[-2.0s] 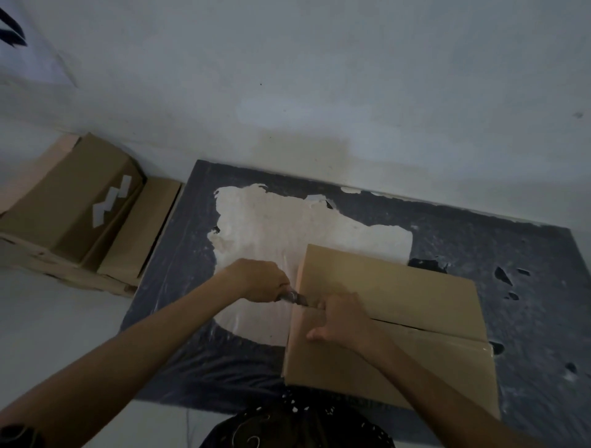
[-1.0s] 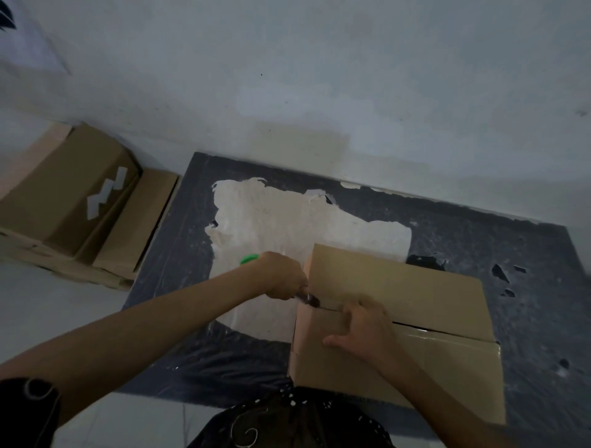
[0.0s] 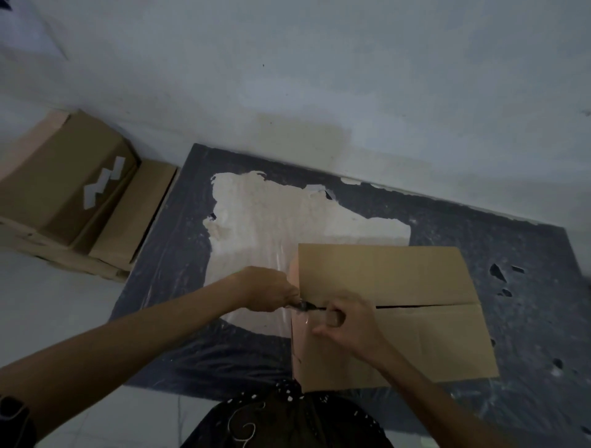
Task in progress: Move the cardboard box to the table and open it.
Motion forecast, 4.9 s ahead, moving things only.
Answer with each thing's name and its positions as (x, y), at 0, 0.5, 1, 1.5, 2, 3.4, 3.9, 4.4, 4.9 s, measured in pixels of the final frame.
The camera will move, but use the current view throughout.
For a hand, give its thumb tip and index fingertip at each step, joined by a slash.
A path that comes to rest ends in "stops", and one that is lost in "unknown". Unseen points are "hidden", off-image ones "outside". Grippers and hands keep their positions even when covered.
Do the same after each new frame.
brown cardboard box with printed inside: (392, 309) (389, 306) (385, 302) (385, 297) (391, 300) (391, 291) (453, 266) (443, 287) (461, 290)
green utility knife: (295, 303) (297, 303) (292, 305) (238, 289) (232, 312) stops
left hand: (295, 293)/(290, 298) (299, 294)/(299, 298) (295, 296)/(289, 301) (244, 291)/(248, 275) (278, 276)/(274, 275) (347, 260)/(324, 244) (368, 286)/(366, 244) (384, 372)/(349, 292) (345, 210)/(333, 190)
right hand: (311, 329)/(329, 320) (300, 316)/(311, 313) (306, 317)/(315, 317) (295, 313)/(310, 308) (306, 311)/(311, 293) (436, 306)/(448, 294) (540, 286)/(531, 278) (525, 327)/(524, 306) (390, 292)/(443, 245)

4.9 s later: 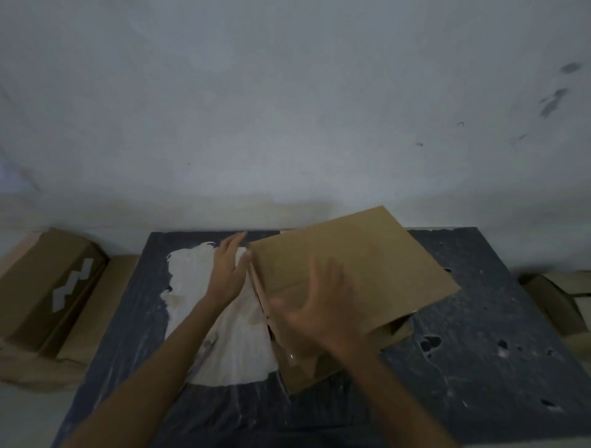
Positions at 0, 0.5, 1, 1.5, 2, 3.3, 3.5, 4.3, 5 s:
brown cardboard box with printed inside: (346, 286) (332, 279) (342, 275) (344, 274) (349, 278) (294, 297) (282, 311) (281, 326) (275, 319)
left hand: (249, 249)/(244, 237) (291, 297)/(266, 287) (276, 320)/(282, 318) (219, 306)/(230, 303) (281, 276)/(294, 295) (152, 286)/(159, 273) (132, 305)/(143, 305) (182, 332)/(182, 331) (193, 328)/(185, 322)
right hand: (277, 297)/(318, 254) (357, 316)/(319, 284) (302, 343)/(296, 301) (264, 316)/(285, 308) (323, 296)/(320, 296) (268, 309)/(264, 302) (261, 330)/(254, 317) (330, 341)/(358, 342) (337, 296)/(359, 302)

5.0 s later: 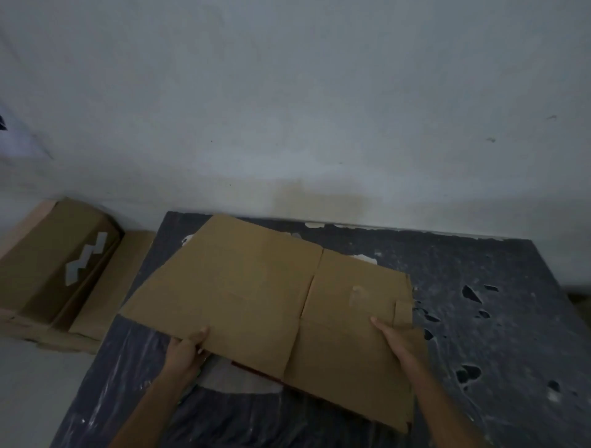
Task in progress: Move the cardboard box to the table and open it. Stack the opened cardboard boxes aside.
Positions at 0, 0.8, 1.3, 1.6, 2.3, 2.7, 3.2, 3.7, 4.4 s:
brown cardboard box with printed inside: (288, 309) (268, 285) (271, 278) (242, 265) stops
cardboard box with white tape zigzag: (54, 259) (54, 259) (54, 259) (54, 259) (13, 254) (31, 264) (30, 267) outside (288, 303)
green utility knife: (197, 373) (197, 373) (217, 407) (201, 406) hidden hidden hidden hidden (204, 410)
left hand: (206, 328)/(198, 319) (212, 326)/(203, 332) (216, 419)/(222, 408) (197, 411)/(206, 391) (4, 289)/outside (2, 305)/outside outside outside (210, 313)/(210, 304)
right hand: (369, 312)/(390, 317) (343, 278)/(369, 267) (271, 363)/(267, 340) (238, 381)/(226, 365) (91, 273)/(87, 265) (80, 238)/(96, 220) (75, 240)/(106, 218) (70, 217)/(104, 202) (348, 314)/(377, 301)

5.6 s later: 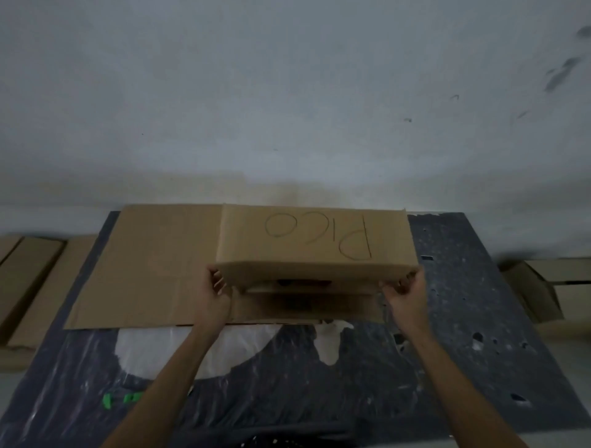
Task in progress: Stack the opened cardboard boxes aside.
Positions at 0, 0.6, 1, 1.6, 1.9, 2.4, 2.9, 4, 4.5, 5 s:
cardboard box with white tape zigzag: (314, 254) (320, 318) (320, 320) (315, 324) (313, 325) (316, 324) (314, 321) (321, 322) (328, 321) (326, 320)
green utility knife: (132, 398) (132, 398) (132, 398) (146, 401) (216, 351) (265, 315) (253, 318) (319, 314) (376, 308) (440, 307)
left hand: (229, 283)/(228, 270) (263, 326)/(249, 310) (243, 321)/(251, 312) (176, 380)/(171, 379) (227, 324)/(217, 324) (249, 331)/(239, 293) (251, 327)/(241, 289) (251, 321)/(248, 294) (294, 323)/(270, 289) (293, 326)/(269, 290)
right hand: (379, 282)/(396, 265) (401, 363)/(404, 366) (380, 304)/(374, 290) (277, 331)/(265, 323) (220, 360)/(223, 330) (276, 310)/(259, 296) (276, 306)/(247, 298) (307, 307)/(283, 305) (351, 305)/(327, 302) (417, 301)/(380, 299)

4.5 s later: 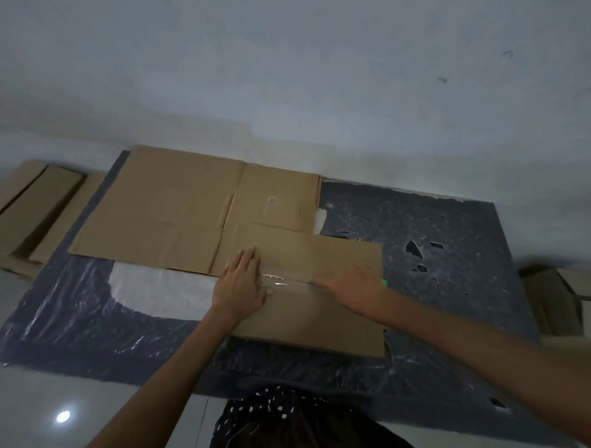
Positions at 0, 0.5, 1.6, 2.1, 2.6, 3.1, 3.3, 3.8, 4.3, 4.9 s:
cardboard box with white tape zigzag: (305, 288) (303, 287) (305, 285) (306, 286) (289, 293) (288, 292) (288, 292) (290, 293) (292, 296) (292, 302)
green utility knife: (349, 283) (421, 293) (421, 298) (422, 290) (416, 314) (406, 303) (402, 305) (411, 317) (401, 339) (398, 360)
left hand: (273, 284)/(254, 247) (271, 288)/(254, 248) (344, 318)/(327, 279) (350, 310)/(327, 280) (327, 315)/(320, 297) (348, 325)/(327, 288) (344, 324)/(329, 292) (347, 319)/(338, 315) (344, 320)/(337, 317) (343, 329)/(336, 325)
right hand: (330, 277)/(307, 270) (404, 285)/(365, 276) (421, 302)/(410, 291) (408, 289)/(408, 288) (409, 323)/(400, 326) (405, 300)/(378, 294) (396, 298)/(370, 297) (406, 310)/(381, 306) (397, 341)/(378, 322) (391, 363)/(381, 338)

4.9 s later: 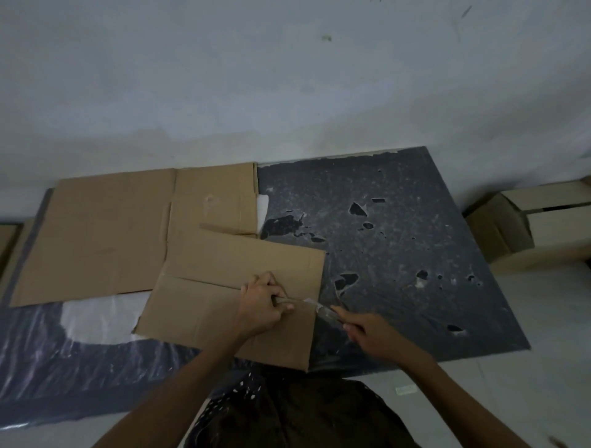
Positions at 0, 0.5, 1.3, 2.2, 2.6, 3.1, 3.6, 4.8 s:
green utility knife: (332, 318) (326, 352) (329, 310) (336, 319) (340, 320) (339, 290) (348, 306) (153, 303)
left hand: (294, 304)/(286, 302) (295, 300)/(284, 298) (278, 287)/(282, 259) (273, 292)/(277, 278) (270, 292)/(280, 278) (269, 296)/(280, 279) (284, 305)/(289, 267) (142, 310)/(149, 300)
right hand: (344, 322)/(331, 301) (333, 355)/(320, 333) (350, 335)/(334, 306) (339, 357)/(331, 317) (341, 349)/(333, 314) (351, 308)/(340, 286) (351, 321)/(356, 303) (206, 291)/(184, 241)

